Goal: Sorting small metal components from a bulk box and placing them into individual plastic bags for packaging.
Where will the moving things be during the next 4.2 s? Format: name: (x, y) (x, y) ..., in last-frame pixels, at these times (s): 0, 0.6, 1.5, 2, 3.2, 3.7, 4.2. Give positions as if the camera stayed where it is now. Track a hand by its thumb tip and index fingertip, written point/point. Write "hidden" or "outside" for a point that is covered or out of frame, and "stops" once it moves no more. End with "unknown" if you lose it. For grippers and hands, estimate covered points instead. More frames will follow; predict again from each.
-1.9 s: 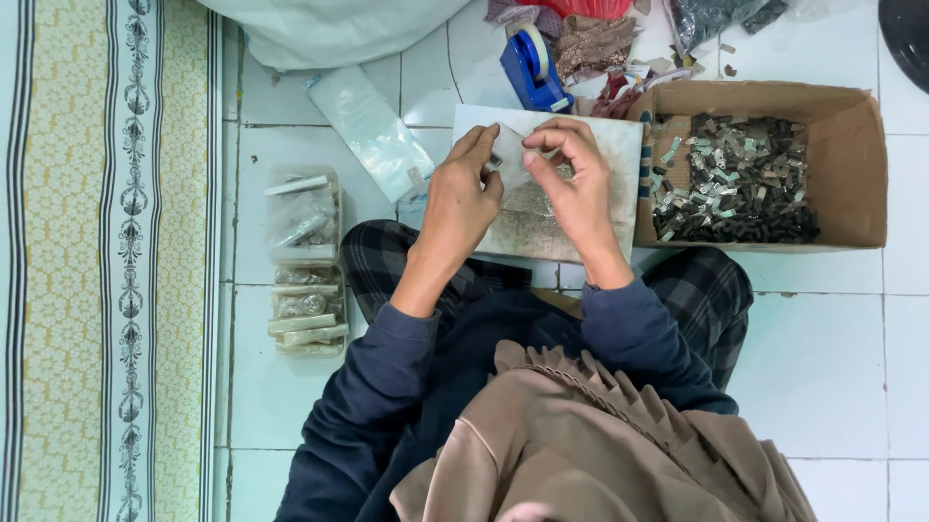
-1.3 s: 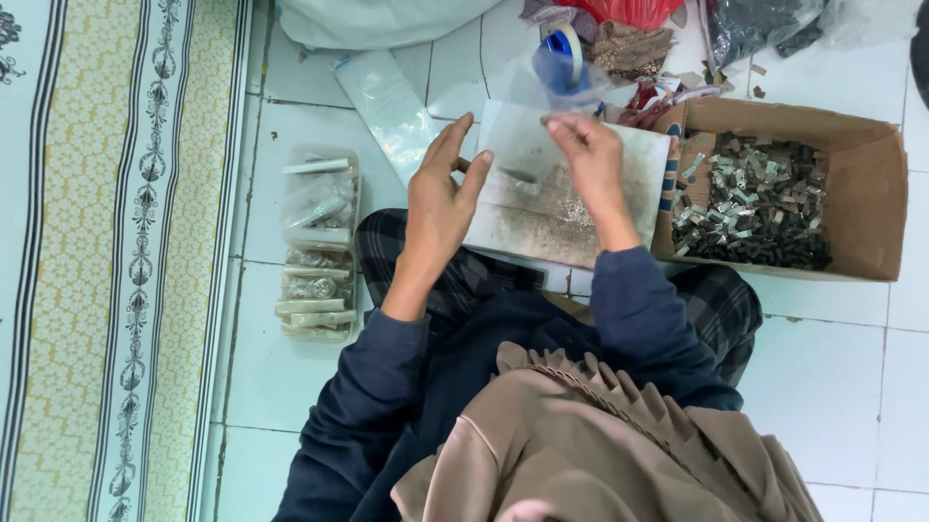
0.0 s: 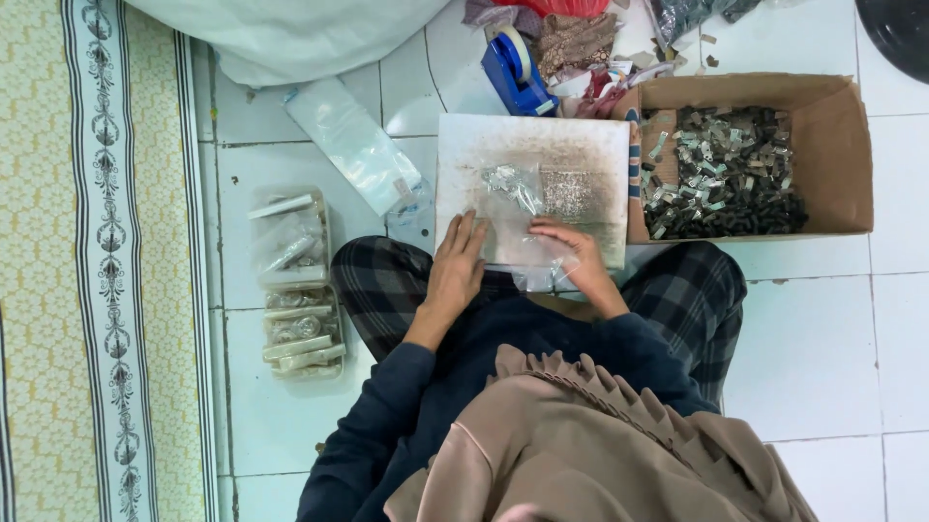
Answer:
clear plastic bag of small metal parts: (520, 220) (542, 171) (515, 214) stops
left hand: (480, 258)/(487, 221) (498, 171)/(517, 157) (500, 240)/(500, 230) (488, 238)/(489, 218) (488, 232)/(488, 209) (477, 248)/(483, 228) (507, 271)/(502, 218)
right hand: (539, 241)/(531, 231) (544, 168)/(536, 162) (534, 244)/(532, 239) (534, 222)/(554, 185) (543, 217)/(554, 197) (527, 239)/(523, 220) (526, 241)/(530, 211)

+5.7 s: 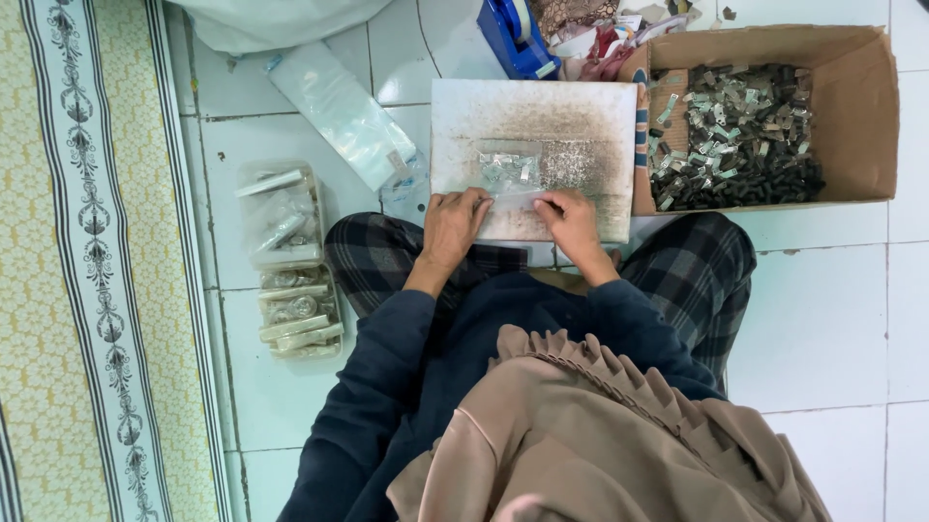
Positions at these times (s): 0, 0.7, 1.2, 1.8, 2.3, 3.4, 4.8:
left hand: (489, 202)/(483, 198) (497, 203)/(503, 195) (492, 207)/(495, 199) (488, 195)/(479, 198) (482, 193)/(478, 187) (493, 181)/(476, 185) (493, 178)/(499, 179)
right hand: (533, 204)/(535, 197) (534, 203)/(528, 194) (523, 215)/(527, 196) (532, 197)/(537, 196) (529, 202)/(533, 195) (529, 176)/(540, 179) (541, 66)/(545, 66)

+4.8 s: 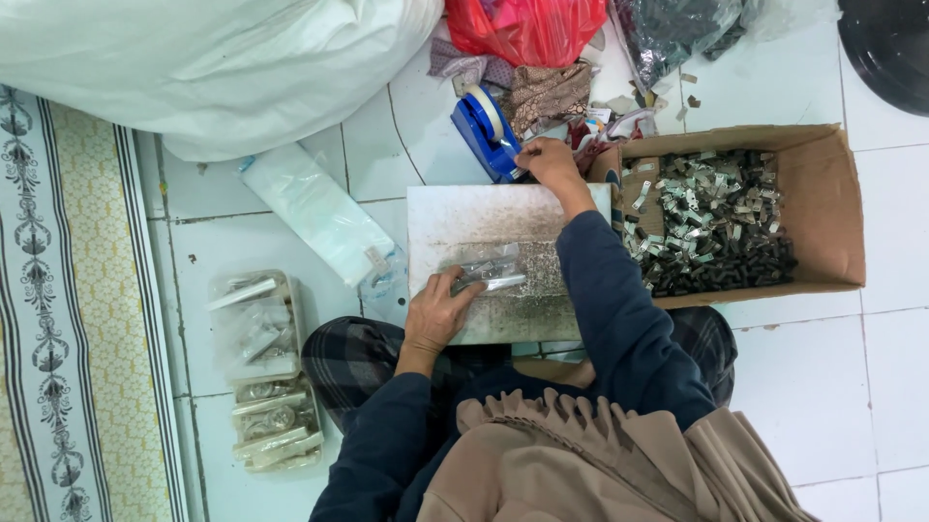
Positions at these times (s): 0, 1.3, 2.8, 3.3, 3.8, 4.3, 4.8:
clear plastic bag of small metal parts: (489, 271) (492, 275) (485, 280) (465, 287) (301, 354) (222, 336) (239, 326)
left hand: (472, 288)/(479, 288) (470, 288)/(477, 287) (469, 291)/(475, 288) (444, 294)/(439, 275) (282, 351)/(260, 337) (262, 348)/(218, 333) (268, 336)/(234, 320)
right hand: (517, 156)/(521, 154) (544, 167)/(548, 171) (500, 274)/(523, 249) (499, 273)/(508, 270) (347, 316)/(350, 291) (261, 294)/(272, 259) (298, 284)/(300, 254)

